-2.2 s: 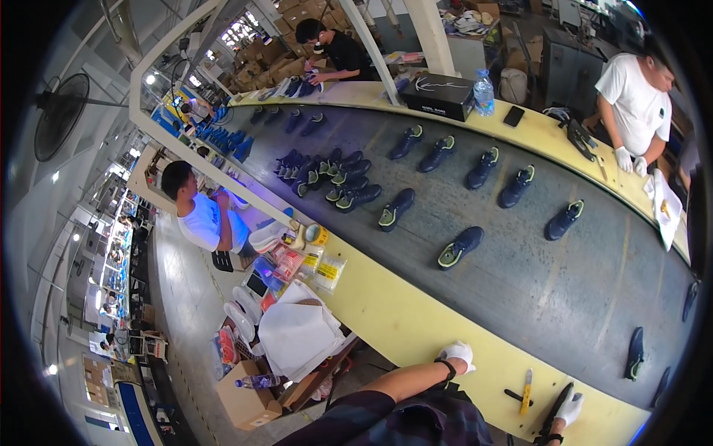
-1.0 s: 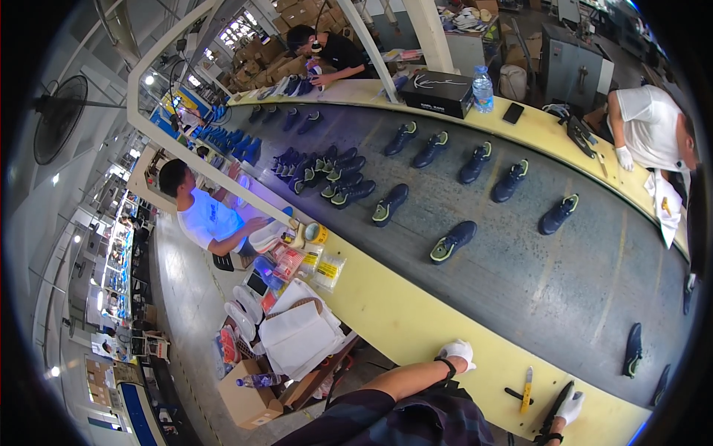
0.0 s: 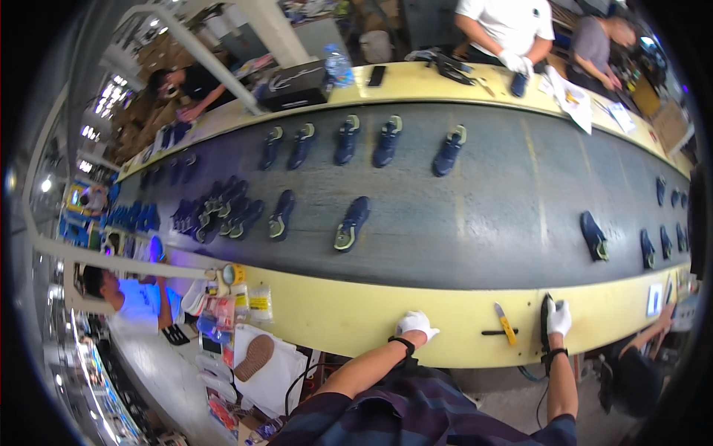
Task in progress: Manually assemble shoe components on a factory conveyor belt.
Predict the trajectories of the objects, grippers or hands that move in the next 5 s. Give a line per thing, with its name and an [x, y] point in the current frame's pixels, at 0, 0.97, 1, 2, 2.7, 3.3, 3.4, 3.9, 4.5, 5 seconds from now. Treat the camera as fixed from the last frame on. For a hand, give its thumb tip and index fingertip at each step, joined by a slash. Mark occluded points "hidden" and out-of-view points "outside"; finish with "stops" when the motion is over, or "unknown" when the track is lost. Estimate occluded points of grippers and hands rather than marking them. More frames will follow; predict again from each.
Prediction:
navy sneaker with lime trim: [594, 236] [594, 236] [594, 236] [594, 236] [588, 230] [557, 231] [543, 229] [504, 254] [487, 305] [466, 306]
left hand: [438, 329]/[415, 318] [442, 329]/[424, 319] [442, 329]/[423, 319] [430, 330]/[407, 318] [423, 330]/[404, 326] [418, 327]/[401, 325] [422, 328]/[406, 319] [493, 280]/[498, 267] [470, 308]/[475, 301] [443, 322]/[441, 309]
right hand: [551, 301]/[557, 305] [555, 293]/[562, 299] [555, 292]/[562, 298] [548, 301]/[553, 307] [587, 248]/[596, 244] [549, 234]/[557, 239] [539, 227]/[539, 232] [500, 298]/[513, 256] [482, 327]/[494, 313] [450, 322]/[457, 317]

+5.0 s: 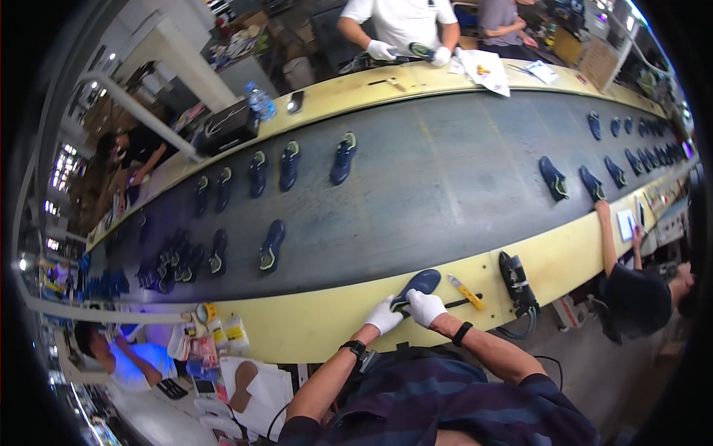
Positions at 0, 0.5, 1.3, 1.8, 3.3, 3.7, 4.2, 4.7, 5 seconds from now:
navy sneaker with lime trim: [272, 245] [272, 245] [272, 245] [272, 245] [272, 245] [272, 245] [256, 248] [262, 247] [279, 245]
left hand: [402, 309]/[398, 298] [413, 315]/[402, 302] [416, 314]/[403, 300] [409, 308]/[404, 302] [408, 311]/[398, 301] [404, 313]/[395, 298] [255, 265]/[239, 258] [269, 266]/[253, 252] [282, 266]/[267, 250]
right hand: [406, 306]/[412, 300] [411, 305]/[412, 297] [417, 303]/[417, 296] [411, 307]/[411, 301] [412, 312]/[416, 314] [414, 312]/[422, 310] [420, 316]/[430, 313] [424, 314]/[433, 311] [418, 315]/[429, 311]

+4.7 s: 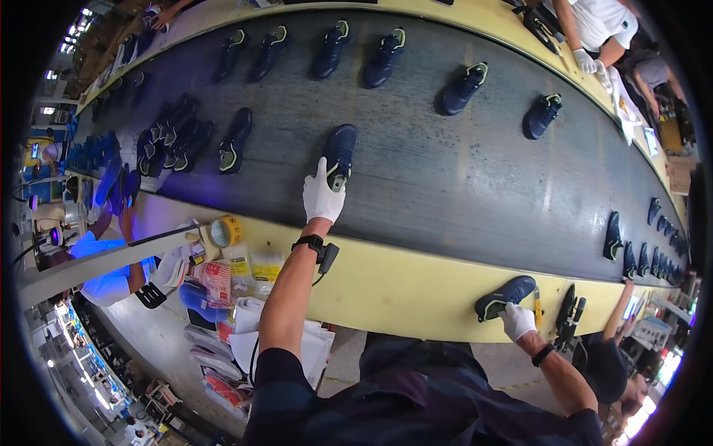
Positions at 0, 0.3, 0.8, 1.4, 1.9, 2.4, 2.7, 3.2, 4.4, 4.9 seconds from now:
navy sneaker with lime trim: [505, 297] [506, 297] [515, 304] [506, 306] [510, 295] [518, 292] [519, 288] [524, 286] [551, 306] [513, 310]
navy sneaker with lime trim: [339, 157] [398, 184] [463, 277] [438, 195] [436, 178] stops
left hand: [342, 188]/[323, 160] [385, 211]/[372, 181] [446, 288]/[443, 268] [445, 212]/[423, 187] [478, 261]/[469, 235] [493, 309]/[495, 288] [499, 308]/[499, 291] [506, 310]/[505, 294] [574, 337]/[581, 336] [538, 312]/[533, 328]
right hand: [501, 314]/[509, 314] [500, 316]/[509, 315] [458, 291]/[458, 284] [508, 296]/[509, 289] [518, 308]/[525, 298] [501, 311]/[511, 299] [502, 303]/[506, 287] [506, 300]/[509, 290] [552, 345]/[553, 340] [562, 302]/[558, 300]

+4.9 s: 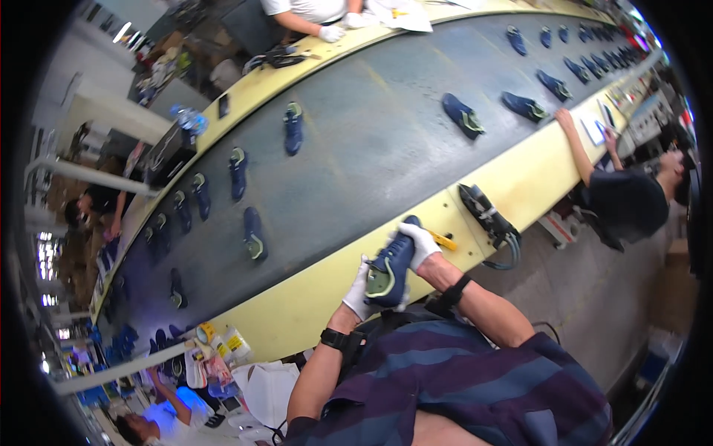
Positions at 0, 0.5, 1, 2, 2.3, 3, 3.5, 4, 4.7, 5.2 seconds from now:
navy sneaker with lime trim: [392, 264] [399, 264] [419, 273] [389, 277] [389, 277] [393, 261] stops
navy sneaker with lime trim: [254, 233] [254, 233] [247, 232] [243, 249] [251, 246] stops
small black iron with hoses: [486, 215] [486, 215] [486, 215] [486, 215] [481, 207] [402, 269] [408, 269] [405, 267] [410, 265] [435, 260]
left hand: [360, 255]/[397, 266] [379, 290]/[364, 279] [258, 236]/[242, 237] [251, 255]/[237, 253] [361, 287]/[340, 269] [392, 293]/[367, 271] [392, 306]/[384, 304] [383, 303]/[377, 308] [392, 290]/[390, 296] [399, 283]/[386, 283]
right hand: [399, 224]/[401, 226] [391, 254]/[406, 241] [406, 263]/[415, 248] [408, 261]/[413, 250] [474, 199]/[486, 189] [377, 279]/[389, 273] [380, 273]/[396, 270] [381, 274]/[396, 269] [386, 273]/[402, 268] [417, 264]/[432, 265]

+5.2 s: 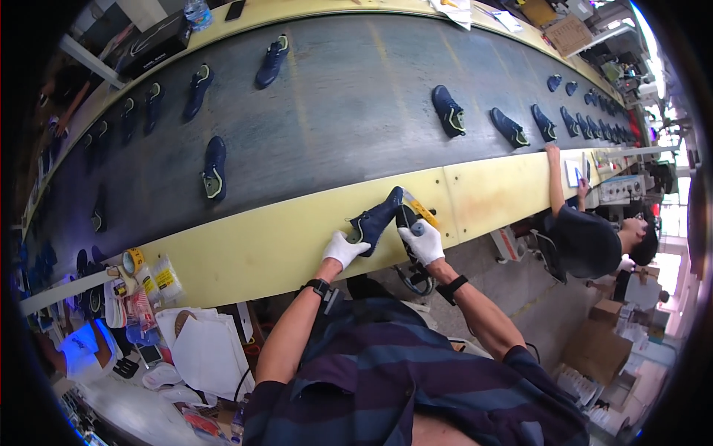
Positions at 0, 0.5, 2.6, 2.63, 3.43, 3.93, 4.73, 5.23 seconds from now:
navy sneaker with lime trim: [375, 222] [390, 217] [395, 201] [396, 202] [388, 201] [390, 200] stops
small black iron with hoses: [413, 232] [401, 240] [408, 232] [405, 229] [409, 237] [400, 213] [409, 227] [408, 226]
left hand: [371, 246]/[353, 243] [376, 250]/[358, 232] [382, 242]/[355, 224] [383, 243]/[357, 225] [377, 242]/[354, 219] [376, 243]/[361, 222] stops
right hand: [399, 230]/[411, 235] [380, 235]/[394, 236] [388, 234]/[399, 234] [387, 231]/[397, 231] [393, 240]/[404, 240] [380, 210]/[391, 212] [389, 224]/[398, 226] [388, 225]/[397, 227]

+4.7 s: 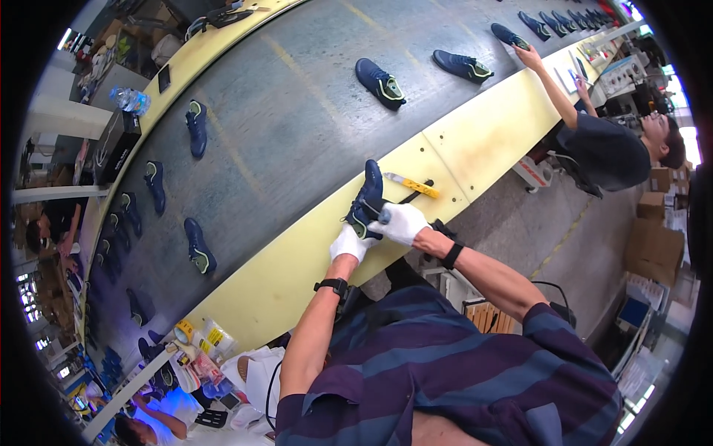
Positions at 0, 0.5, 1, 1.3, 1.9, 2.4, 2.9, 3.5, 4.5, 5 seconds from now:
navy sneaker with lime trim: [367, 200] [362, 199] [362, 198] [369, 194] [364, 197] [363, 196] [366, 195] [373, 196] [418, 169] [436, 168]
small black iron with hoses: [394, 217] [393, 216] [385, 212] [382, 203] [397, 216] [398, 211] [406, 215] [433, 215] [482, 132] [482, 132]
left hand: [376, 239]/[354, 223] [378, 239]/[355, 224] [380, 238]/[357, 225] [381, 236]/[364, 224] [383, 237]/[357, 223] [386, 236]/[359, 225] [384, 237]/[355, 225] [382, 229]/[364, 212] [415, 186]/[410, 174] [422, 196]/[415, 188]
right hand: [369, 226]/[383, 221] [369, 228]/[383, 222] [363, 224]/[376, 218] [354, 215]/[369, 210] [372, 227]/[386, 220] [374, 227]/[388, 219] [382, 230]/[395, 223] [411, 228]/[421, 221] [442, 194]/[431, 166] [452, 204]/[447, 158]

